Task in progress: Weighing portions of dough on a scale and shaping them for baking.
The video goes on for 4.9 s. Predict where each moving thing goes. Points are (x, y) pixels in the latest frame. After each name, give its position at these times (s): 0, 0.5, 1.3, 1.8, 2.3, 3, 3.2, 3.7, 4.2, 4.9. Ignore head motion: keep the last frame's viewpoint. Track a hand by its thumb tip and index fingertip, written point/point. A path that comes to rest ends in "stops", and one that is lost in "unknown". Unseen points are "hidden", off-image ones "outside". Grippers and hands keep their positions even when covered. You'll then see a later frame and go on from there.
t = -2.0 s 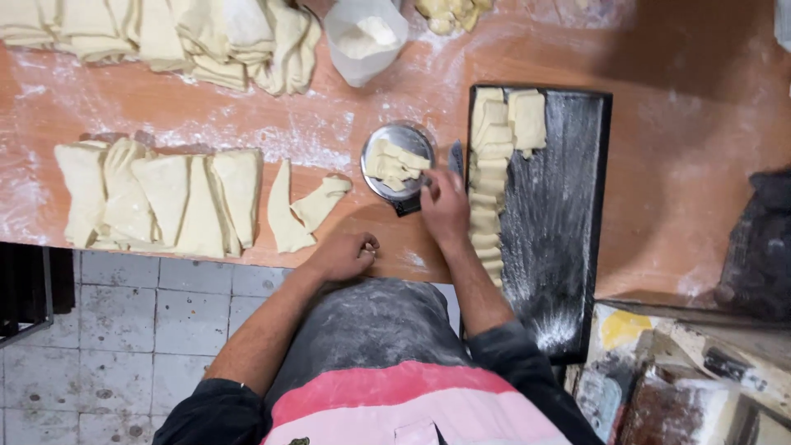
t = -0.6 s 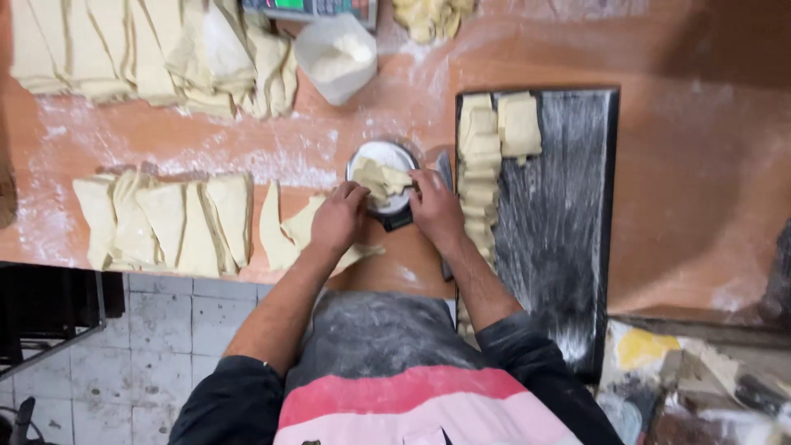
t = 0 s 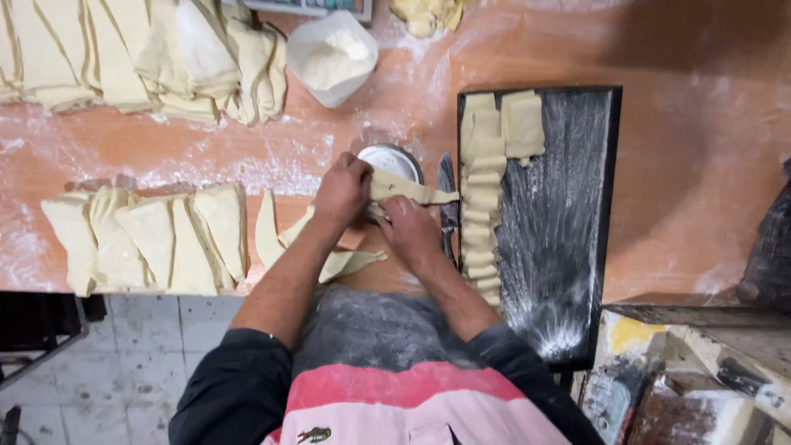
dough triangle patched with scraps: (399, 188) (378, 180) (397, 184) (397, 192) (404, 179) (478, 181) (458, 204) (468, 168) (518, 204) (517, 158)
left hand: (368, 175)/(368, 169) (365, 193)/(374, 179) (380, 202)/(383, 180) (371, 185)/(372, 167) (359, 156)/(358, 150) (511, 190)/(497, 174) (475, 174)/(457, 155) (468, 122)/(451, 114) (515, 135)/(512, 138) (480, 166)/(482, 148)
right hand: (383, 220)/(386, 206) (389, 182)/(388, 173) (396, 210)/(389, 189) (425, 216)/(433, 196) (478, 198)/(467, 193) (468, 197)/(465, 178) (462, 221)/(459, 222) (509, 205)/(502, 204) (541, 209)/(527, 181) (518, 163)/(531, 163)

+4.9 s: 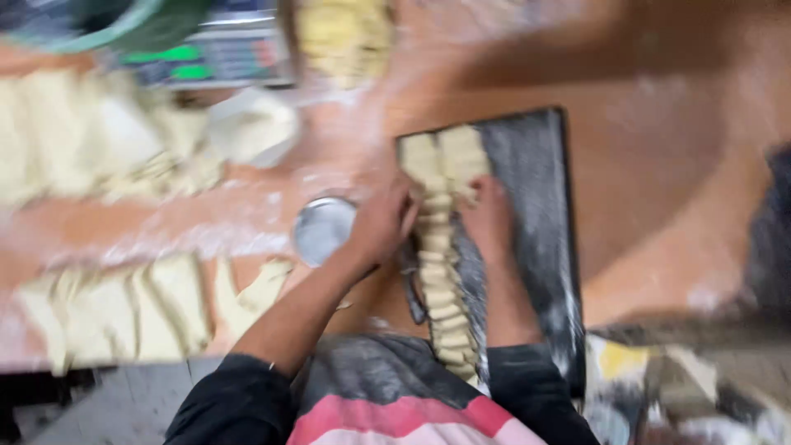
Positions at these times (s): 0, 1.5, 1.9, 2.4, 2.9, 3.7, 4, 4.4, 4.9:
dough triangle patched with scraps: (467, 183) (505, 157) stops
pale dough triangle: hidden (142, 364) (215, 353) (338, 224) (334, 203) (342, 214) stops
small dough scrap: (324, 307) (324, 307) (324, 307) (324, 307) (324, 307) (330, 324) (304, 387) (287, 349) (328, 325)
left hand: (417, 206)/(416, 187) (133, 368)/(148, 346) (168, 347)/(168, 327) (310, 210)/(299, 200) (295, 205)/(295, 206) (307, 344)/(308, 314) (293, 397)/(302, 378) (284, 365)/(286, 332) (326, 336)/(317, 314)
right hand: (464, 193)/(478, 190) (165, 387)/(154, 372) (236, 359)/(249, 349) (367, 248)/(381, 238) (370, 198)/(373, 189) (318, 333)/(321, 324) (325, 334)/(323, 324) (334, 225)/(325, 202) (333, 330)/(337, 319)

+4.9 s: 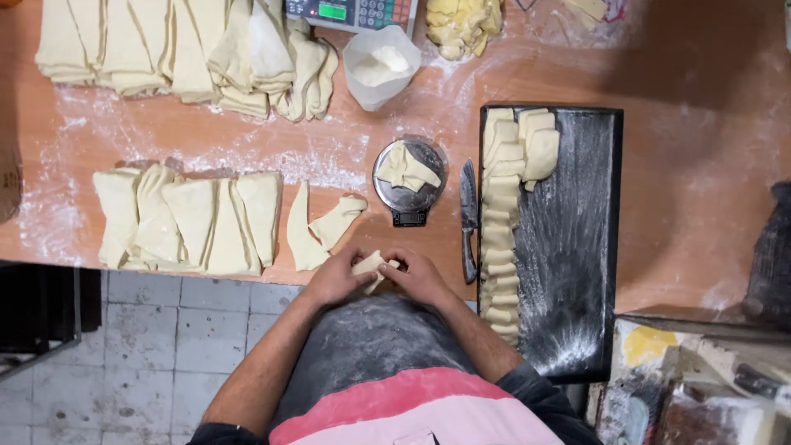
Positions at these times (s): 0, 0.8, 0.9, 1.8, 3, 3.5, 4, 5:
pale dough triangle: (405, 169) (405, 169) (405, 169) (405, 169) (410, 172) (405, 163) (416, 186) (532, 223)
small dough scrap: (371, 268) (380, 259) (369, 256) (372, 241) (361, 268) stops
left hand: (372, 275)/(363, 256) (374, 246)/(375, 232) (375, 208)/(379, 197) (371, 252)/(371, 248) (405, 167)/(397, 168) (407, 203)/(411, 167) (391, 164)/(401, 137) (515, 197)/(516, 202)
right hand: (383, 268)/(383, 262) (418, 250)/(421, 241) (439, 207)/(444, 196) (395, 274)/(397, 272) (408, 186)/(416, 171) (416, 178)/(415, 169) (432, 216)/(445, 196) (543, 232)/(550, 217)

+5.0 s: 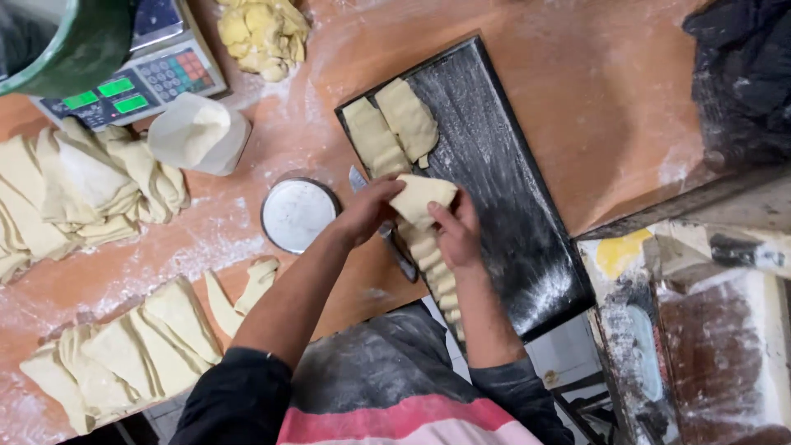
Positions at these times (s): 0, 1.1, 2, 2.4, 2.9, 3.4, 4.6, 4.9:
pale dough triangle: (421, 199) (405, 167) stops
pale dough triangle: hidden (171, 369) (171, 369) (171, 369) (172, 376) (265, 307) (286, 229) (286, 229)
left hand: (397, 180)/(410, 180) (257, 371)/(251, 363) (229, 423)/(226, 415) (241, 412)/(244, 402) (156, 388)/(173, 381) (208, 301)/(211, 293) (290, 326)/(289, 308) (300, 330)/(299, 313)
right hand: (434, 204)/(439, 183) (262, 284)/(254, 274) (222, 390)/(212, 378) (214, 405)/(198, 401) (192, 392)/(181, 383) (288, 315)/(309, 312) (295, 327)/(288, 306) (305, 321)/(306, 306)

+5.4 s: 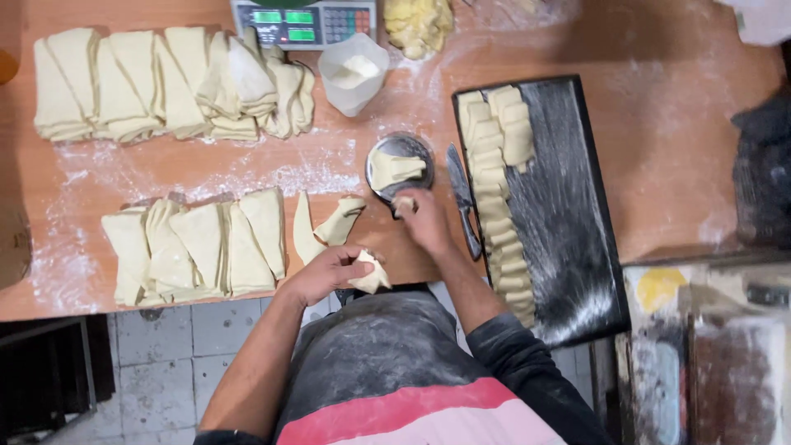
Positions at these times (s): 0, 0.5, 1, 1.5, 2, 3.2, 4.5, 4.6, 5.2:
pale dough triangle: (394, 168) (394, 168) (394, 168) (394, 168) (401, 176) (423, 174) (529, 169) stops
small dough scrap: (368, 273) (352, 255) (385, 235) (390, 243) (386, 251) stops
left hand: (371, 270)/(380, 272) (355, 257)/(351, 251) (395, 240)/(384, 230) (393, 245)/(388, 246) (384, 176)/(381, 170) (392, 180)/(387, 171) (468, 231)/(469, 218) (411, 257)/(409, 244) (264, 358)/(262, 349)
right hand: (398, 205)/(396, 198) (402, 185)/(397, 180) (405, 242)/(404, 239) (412, 242)/(409, 233) (423, 181)/(427, 171) (464, 185)/(464, 178) (516, 159)/(519, 152) (443, 166)/(438, 160) (265, 317)/(260, 301)

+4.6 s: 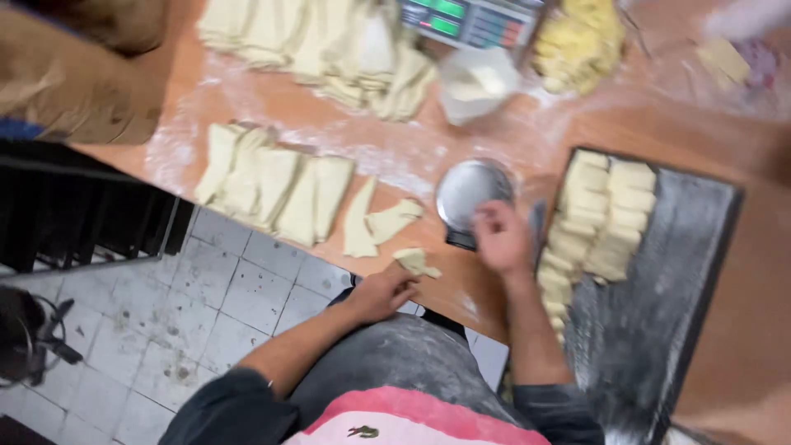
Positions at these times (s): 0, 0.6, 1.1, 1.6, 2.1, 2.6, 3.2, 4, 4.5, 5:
pale dough triangle: (299, 208) (299, 208) (299, 208) (309, 235) (333, 221) (427, 213) (426, 203) (427, 190) stops
small dough scrap: (415, 262) (415, 262) (415, 262) (415, 262) (415, 262) (415, 262) (385, 274) (384, 279) (359, 295) (379, 281)
left hand: (413, 294)/(417, 280) (255, 318)/(259, 309) (281, 296)/(288, 289) (262, 265)/(278, 275) (283, 225)/(283, 221) (391, 174)/(382, 177) (375, 276)/(377, 249) (365, 281)/(372, 277) (348, 301)/(364, 290) (374, 288)/(375, 267)
right hand: (485, 218)/(484, 209) (268, 285)/(270, 270) (274, 271)/(277, 264) (293, 222)/(299, 218) (306, 246)/(309, 236) (475, 238)/(485, 241) (444, 229)/(462, 229) (360, 296)/(370, 276) (417, 225)/(426, 207) (384, 283)/(384, 263)

